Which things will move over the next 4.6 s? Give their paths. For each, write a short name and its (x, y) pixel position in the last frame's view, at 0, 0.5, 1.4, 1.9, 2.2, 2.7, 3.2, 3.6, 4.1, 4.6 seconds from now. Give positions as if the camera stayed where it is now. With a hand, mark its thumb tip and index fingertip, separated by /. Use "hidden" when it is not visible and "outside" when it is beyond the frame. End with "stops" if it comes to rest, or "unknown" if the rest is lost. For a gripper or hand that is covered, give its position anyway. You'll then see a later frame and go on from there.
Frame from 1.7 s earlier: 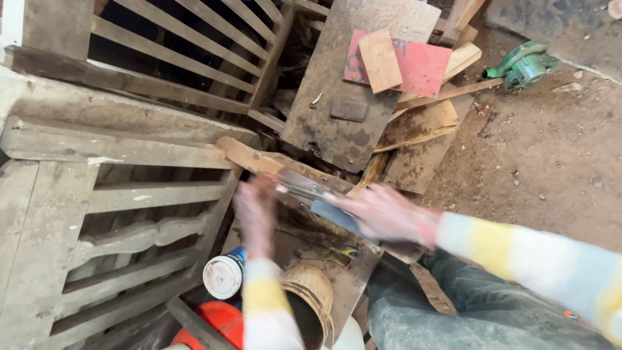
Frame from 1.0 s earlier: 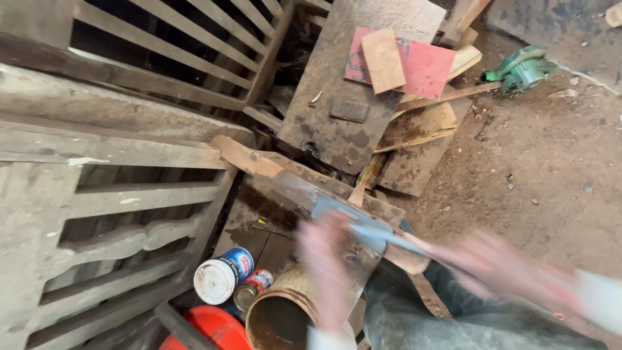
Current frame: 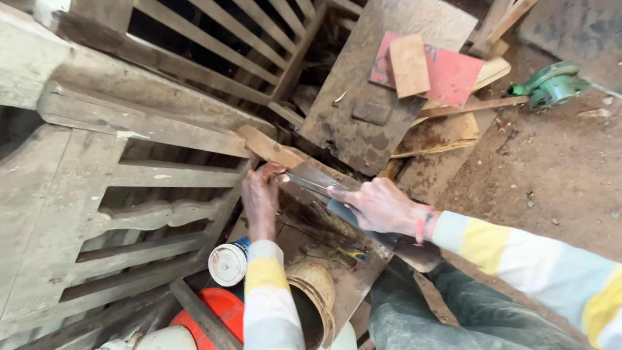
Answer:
long steel blade with one yellow face: (332, 194) (358, 193) (419, 247) (329, 195) (454, 271) (435, 264) (339, 201) (351, 173) (397, 218) (429, 240)
left hand: (282, 169)/(283, 165) (299, 174)/(305, 176) (339, 210)/(348, 203) (282, 172)/(283, 168) (370, 241)/(378, 232) (358, 226)/(365, 226) (281, 180)/(290, 178) (292, 170)/(294, 160) (329, 208)/(324, 186) (386, 252)/(363, 212)
right hand: (364, 211)/(336, 192) (402, 227)/(375, 202) (455, 276)/(425, 244) (366, 218)/(341, 199) (494, 297)/(465, 266) (476, 293)/(444, 259) (386, 223)/(354, 202) (401, 208)/(374, 184) (432, 244)/(404, 210) (495, 283)/(473, 241)

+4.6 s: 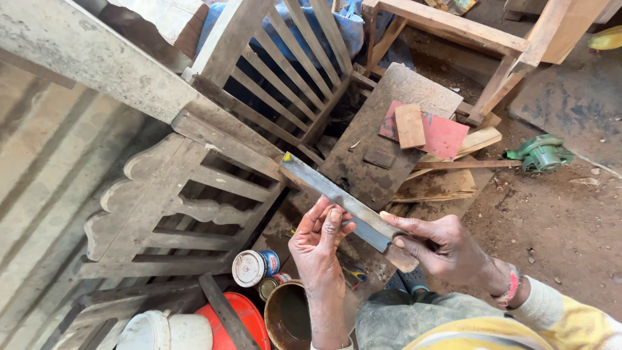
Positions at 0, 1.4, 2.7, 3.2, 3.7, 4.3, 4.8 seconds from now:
long steel blade with one yellow face: (362, 212) (367, 223) (371, 223) (379, 219) (360, 215) (376, 235) (344, 243)
left hand: (336, 213)/(329, 196) (324, 205)/(316, 196) (322, 202)/(315, 194) (315, 204)/(314, 193) (361, 204)/(361, 198) (361, 215)/(361, 207) (326, 241)/(324, 225)
right hand: (400, 243)/(385, 215) (405, 252)/(387, 222) (404, 252)/(387, 223) (405, 243)/(391, 216) (391, 243)/(379, 213) (413, 239)/(395, 219) (390, 265)/(374, 237)

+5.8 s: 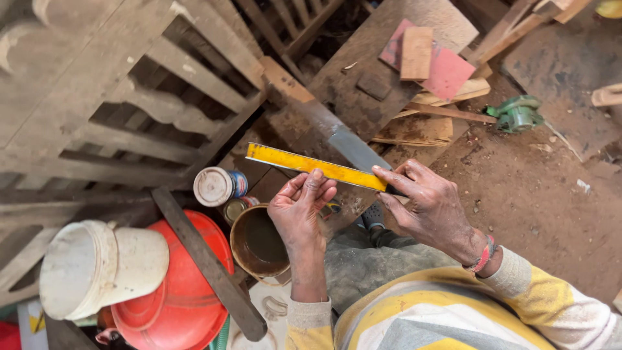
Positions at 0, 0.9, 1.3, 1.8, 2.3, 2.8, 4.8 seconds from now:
long steel blade with one yellow face: (340, 173) (267, 179) (325, 171) (360, 174) (356, 170) (357, 170) (350, 167)
left hand: (315, 173)/(312, 173) (248, 217)/(250, 218) (256, 229)/(251, 225) (341, 177)/(336, 162) (317, 160)/(318, 149) (309, 159)/(318, 150) (301, 141)/(309, 149)
right hand: (381, 198)/(375, 169) (294, 189)/(288, 170) (351, 178)/(360, 183) (386, 189)/(379, 170) (386, 190)/(373, 175) (390, 194)/(378, 181) (378, 186)/(368, 177)

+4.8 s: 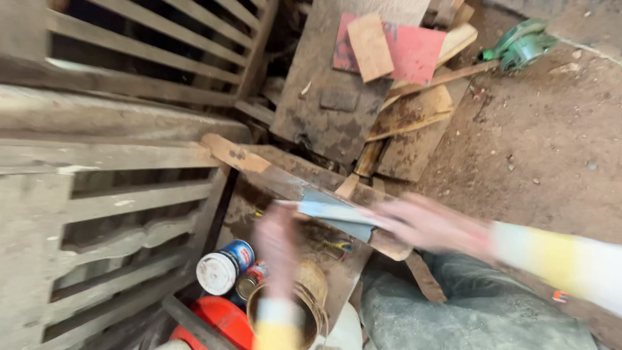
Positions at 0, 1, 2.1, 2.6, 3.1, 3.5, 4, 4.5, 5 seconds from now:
long steel blade with one yellow face: (350, 214) (424, 265) (356, 231) (315, 205) (312, 199) (408, 250) (395, 253) (337, 212) (295, 204)
left hand: (285, 207)/(297, 210) (352, 271)/(355, 244) (299, 230)/(301, 222) (246, 204)/(257, 201) (250, 197)/(257, 194) (345, 257)/(341, 233) (330, 263)/(330, 238) (272, 214)/(281, 216) (230, 205)/(234, 201)
right hand: (388, 225)/(373, 213) (458, 275)/(436, 258) (399, 241)/(382, 226) (340, 211)/(331, 201) (328, 204)/(318, 196) (445, 263)/(430, 241) (438, 268)/(418, 248) (361, 215)/(362, 213) (306, 208)/(301, 199)

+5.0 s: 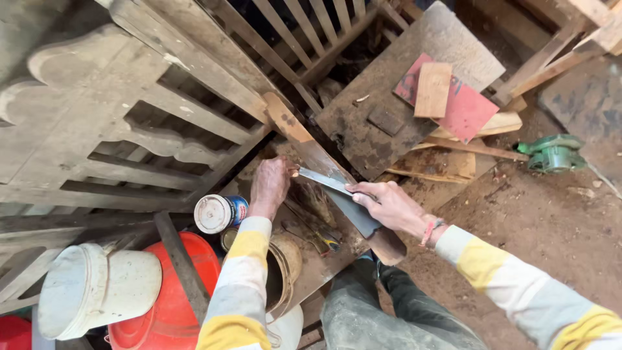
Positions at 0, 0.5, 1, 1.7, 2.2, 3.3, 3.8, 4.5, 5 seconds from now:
long steel blade with one yellow face: (345, 190) (370, 211) (414, 254) (373, 213) (380, 254) (380, 211) (384, 213) (387, 210) (385, 208)
left hand: (289, 164)/(293, 163) (323, 192)/(329, 201) (356, 243)/(360, 228) (311, 204)/(315, 196) (306, 235)/(312, 204) (325, 188)/(329, 178) (326, 189)/(327, 186) (335, 191)/(333, 182) (368, 208)/(363, 195)
right hand: (355, 197)/(350, 188) (404, 233)/(397, 220) (453, 273)/(440, 257) (428, 254)/(422, 200) (445, 274)/(437, 297) (432, 249)/(433, 248) (434, 250)/(437, 249) (435, 249)/(438, 244) (432, 248)/(433, 247)

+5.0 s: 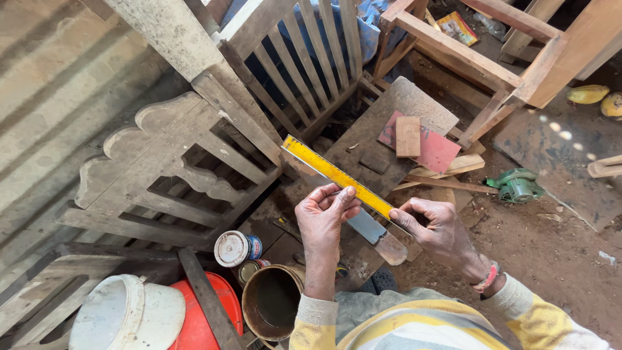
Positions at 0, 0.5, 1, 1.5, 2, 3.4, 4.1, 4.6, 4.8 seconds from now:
long steel blade with one yellow face: (361, 192) (360, 194) (357, 194) (353, 190) (354, 185) (326, 201) (373, 192) (380, 192) (366, 193)
blue-grey sharpening stone: (363, 223) (363, 223) (363, 223) (363, 223) (363, 223) (363, 223) (363, 223) (355, 215) (329, 219)
left hand: (349, 189)/(346, 184) (346, 188)/(343, 187) (333, 189)/(338, 185) (351, 195)/(349, 190) (370, 202)/(364, 196) (275, 283)/(275, 285) (335, 210)/(320, 213) (358, 203)/(320, 197) (332, 207)/(298, 210)
right hand: (393, 216)/(396, 219) (394, 212)/(389, 229) (391, 211)/(389, 227) (389, 210)/(387, 221) (390, 204)/(391, 217) (357, 232)/(351, 217) (398, 232)/(397, 218) (403, 232)/(402, 217) (391, 232)/(389, 217)

